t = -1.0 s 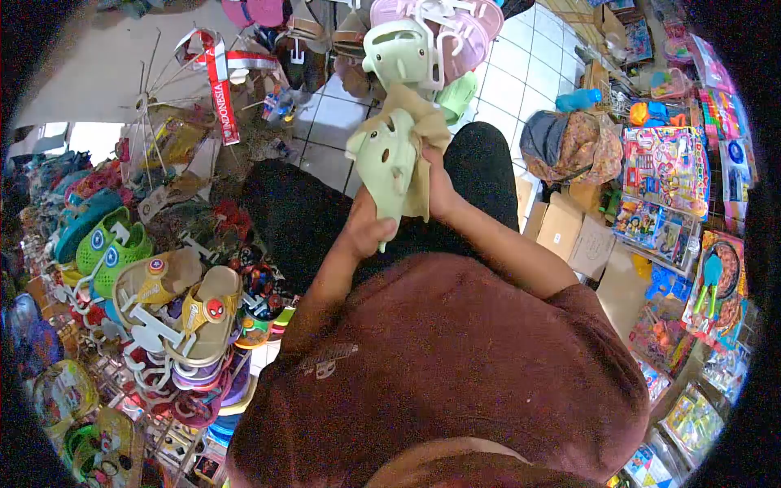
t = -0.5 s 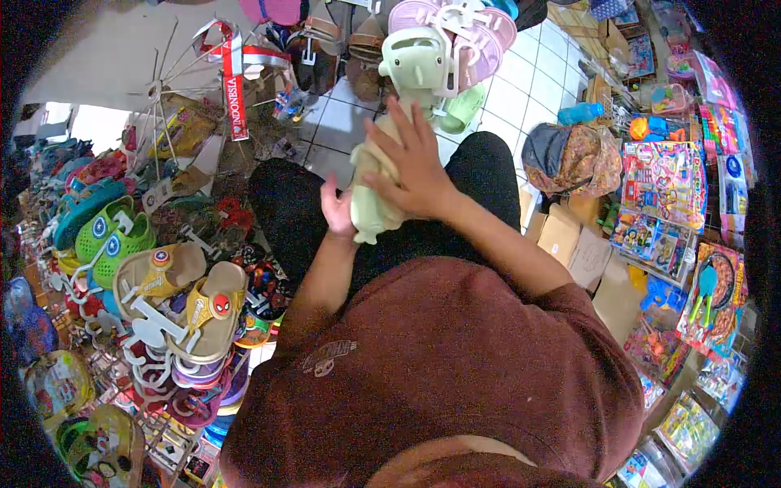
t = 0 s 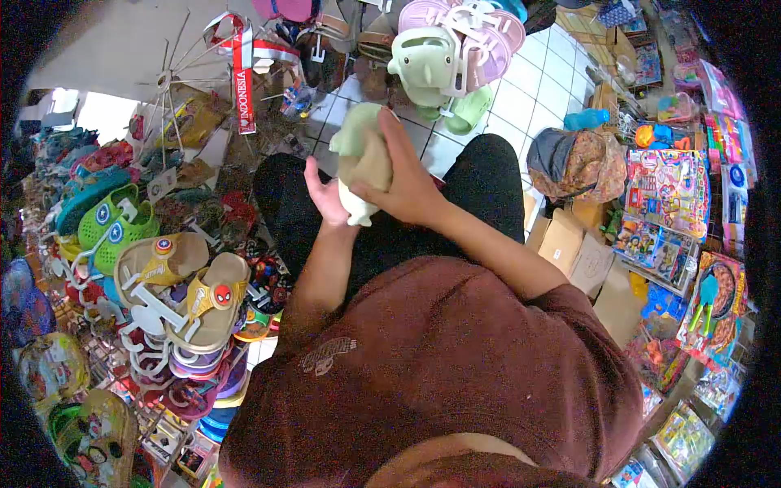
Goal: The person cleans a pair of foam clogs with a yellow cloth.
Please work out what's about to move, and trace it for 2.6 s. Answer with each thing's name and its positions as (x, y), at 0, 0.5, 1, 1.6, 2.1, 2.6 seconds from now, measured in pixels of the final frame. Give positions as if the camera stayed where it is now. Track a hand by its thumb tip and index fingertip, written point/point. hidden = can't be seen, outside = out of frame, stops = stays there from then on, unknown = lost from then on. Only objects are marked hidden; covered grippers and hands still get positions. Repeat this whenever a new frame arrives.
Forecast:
yellow cloth: (372, 165) (411, 130) (423, 130) (458, 138) (355, 140) (343, 178)
right hand: (362, 171)/(363, 127) (420, 146)/(402, 96) (442, 111)/(438, 76) (464, 98)/(452, 59) (471, 116)/(430, 83) (402, 240)/(365, 220)

